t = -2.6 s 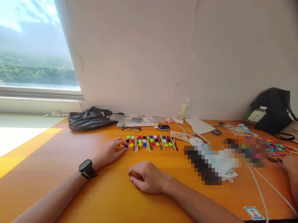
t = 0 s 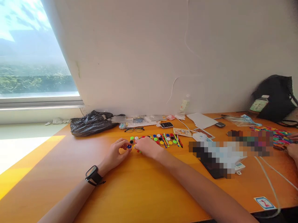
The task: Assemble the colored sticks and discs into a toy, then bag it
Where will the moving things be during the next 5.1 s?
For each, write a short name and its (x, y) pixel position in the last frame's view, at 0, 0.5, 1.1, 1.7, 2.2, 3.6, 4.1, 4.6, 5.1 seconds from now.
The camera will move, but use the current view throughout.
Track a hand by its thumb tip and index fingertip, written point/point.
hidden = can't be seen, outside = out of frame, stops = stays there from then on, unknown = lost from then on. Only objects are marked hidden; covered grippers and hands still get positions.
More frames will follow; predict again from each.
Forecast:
blue plastic disc: (129, 147) (127, 145) (142, 154) (141, 158) (141, 155) (141, 160) (141, 156) (138, 149) (139, 149)
blue arrow stick: hidden hidden (144, 148) (139, 158) (140, 154) (140, 160) (140, 156) (138, 148) (140, 147)
left hand: (130, 148)/(131, 148) (130, 145)/(130, 145) (145, 157)/(144, 152) (146, 160)/(147, 154) (145, 158)/(146, 155) (144, 162)/(145, 161) (140, 156)/(142, 153) (138, 150)/(136, 148) (139, 151)/(139, 148)
right hand: (139, 148)/(139, 151) (138, 145)/(135, 146) (147, 154)/(145, 158) (146, 159)/(139, 157) (145, 156)/(143, 158) (146, 161)/(143, 163) (146, 156)/(143, 156) (155, 140)/(161, 165) (147, 150)/(142, 149)

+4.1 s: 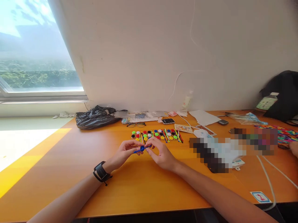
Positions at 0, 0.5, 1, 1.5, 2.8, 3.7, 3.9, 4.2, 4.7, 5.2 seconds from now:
blue plastic disc: (142, 149) (140, 143) (141, 143) (140, 144) (134, 157) stops
blue arrow stick: (142, 149) (140, 142) (141, 141) (139, 146) (134, 156) stops
left hand: (142, 149)/(144, 147) (139, 143)/(138, 141) (141, 144)/(141, 142) (140, 144)/(140, 143) (133, 137)/(133, 137) (133, 133)/(131, 133) (132, 133)/(130, 133) (130, 132)/(130, 132) (132, 129)/(135, 130) (132, 127)/(134, 128)
right hand: (147, 149)/(145, 149) (156, 135)/(161, 158) (149, 143)/(144, 143) (146, 154)/(141, 144) (147, 145)/(146, 149) (139, 136)/(141, 135) (138, 138)/(140, 137) (135, 139)/(139, 138) stops

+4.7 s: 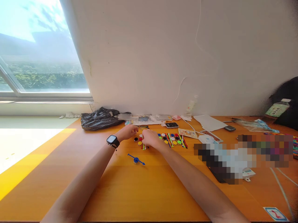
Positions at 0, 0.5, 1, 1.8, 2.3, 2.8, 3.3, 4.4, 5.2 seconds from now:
green plastic disc: (137, 132) hidden hidden hidden hidden (140, 124) (145, 121) (142, 120) (142, 121)
green arrow stick: (143, 145) (143, 145) (143, 146) (143, 146) (148, 130) (148, 122) (144, 115) (144, 119) (143, 120)
left hand: (135, 132)/(138, 133) (136, 130)/(137, 131) (136, 130)/(137, 131) (135, 130)/(136, 131) (138, 137)/(139, 137) (143, 121)/(144, 124) (146, 123)/(149, 118) (145, 123)/(147, 120) (142, 123)/(144, 122)
right hand: (138, 142)/(142, 140) (139, 143)/(143, 142) (139, 145)/(142, 142) (140, 145)/(142, 143) (147, 134)/(150, 136) (146, 120)/(148, 122) (149, 118)/(145, 118) (146, 120)/(150, 122) (147, 120)/(148, 122)

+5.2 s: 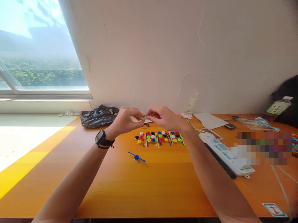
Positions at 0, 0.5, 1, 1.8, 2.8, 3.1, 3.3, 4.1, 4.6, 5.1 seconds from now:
blue plastic disc: (136, 158) (136, 158) (136, 158) (136, 158) (140, 157) (140, 157) stops
green plastic disc: (143, 118) (146, 117) (141, 110) (144, 117) (149, 149) (150, 154) (149, 157) stops
green arrow stick: (145, 118) (147, 117) (142, 111) (145, 117) (149, 152) (151, 157) (149, 159) stops
left hand: (143, 121)/(145, 120) (146, 120)/(149, 116) (141, 112)/(139, 109) (145, 122)/(142, 117) (143, 157)/(146, 150) (137, 158)/(141, 156) (142, 156)/(145, 151) (138, 143)/(140, 139) (140, 143)/(145, 138) (140, 143)/(143, 139)
right hand: (148, 117)/(149, 119) (150, 115)/(149, 115) (154, 103)/(160, 125) (157, 114)/(156, 116) (150, 154)/(146, 149) (153, 158)/(149, 156) (153, 159)/(147, 157) (154, 158)/(145, 153) (148, 137)/(147, 140) (144, 138)/(143, 140)

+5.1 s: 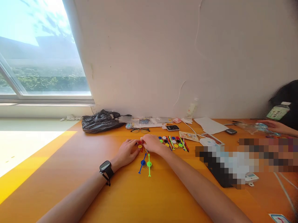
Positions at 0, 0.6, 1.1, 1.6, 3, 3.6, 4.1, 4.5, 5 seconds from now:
red plastic disc: (141, 142) (141, 142) (141, 141) (140, 135) (148, 146) (152, 153) (152, 154) (151, 152) (151, 151)
red arrow stick: (143, 146) (142, 143) (164, 142) (165, 141) (157, 146) (152, 154) (151, 155) (151, 153) (152, 153)
black plastic disc: (137, 144) (136, 143) (139, 142) (143, 142) stops
left hand: (140, 148)/(143, 144) (140, 148)/(142, 142) (143, 142)/(141, 145) (141, 134)/(140, 137) (151, 152)/(150, 145) (152, 156)/(156, 152) (151, 156)/(153, 154) (151, 151)/(156, 152) (152, 152)/(152, 150)
right hand: (144, 143)/(143, 145) (144, 139)/(144, 141) (164, 141)/(163, 142) (167, 141)/(166, 142) (159, 146)/(159, 146) (155, 154)/(154, 156) (156, 154)/(154, 157) (158, 152)/(154, 154) (164, 149)/(161, 138)

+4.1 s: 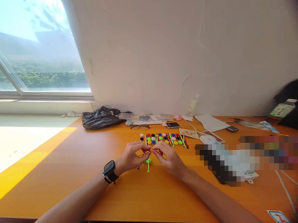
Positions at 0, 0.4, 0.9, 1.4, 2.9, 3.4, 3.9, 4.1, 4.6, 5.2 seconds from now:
red plastic disc: (150, 150) (150, 148) (149, 147) (148, 143) (152, 149) (153, 148) (153, 148) (153, 148) (154, 148) (154, 159)
red arrow stick: (149, 151) (149, 149) (150, 149) (149, 144) (152, 149) (154, 149) (154, 148) (154, 148) (155, 150) (155, 160)
left hand: (150, 152)/(152, 151) (150, 147)/(154, 149) (150, 148)/(151, 147) (147, 145)/(148, 142) (154, 155)/(155, 147) (152, 149)/(153, 146) (149, 149)/(154, 148) (149, 149)/(153, 149) (149, 146)/(150, 146) (146, 156)/(138, 158)
right hand: (154, 151)/(153, 153) (157, 149)/(153, 151) (162, 146)/(160, 134) (165, 144)/(166, 157) (154, 152)/(152, 144) (158, 149)/(153, 147) (157, 149)/(153, 148) (157, 149)/(153, 149) (156, 147)/(156, 145) (155, 157)/(156, 158)

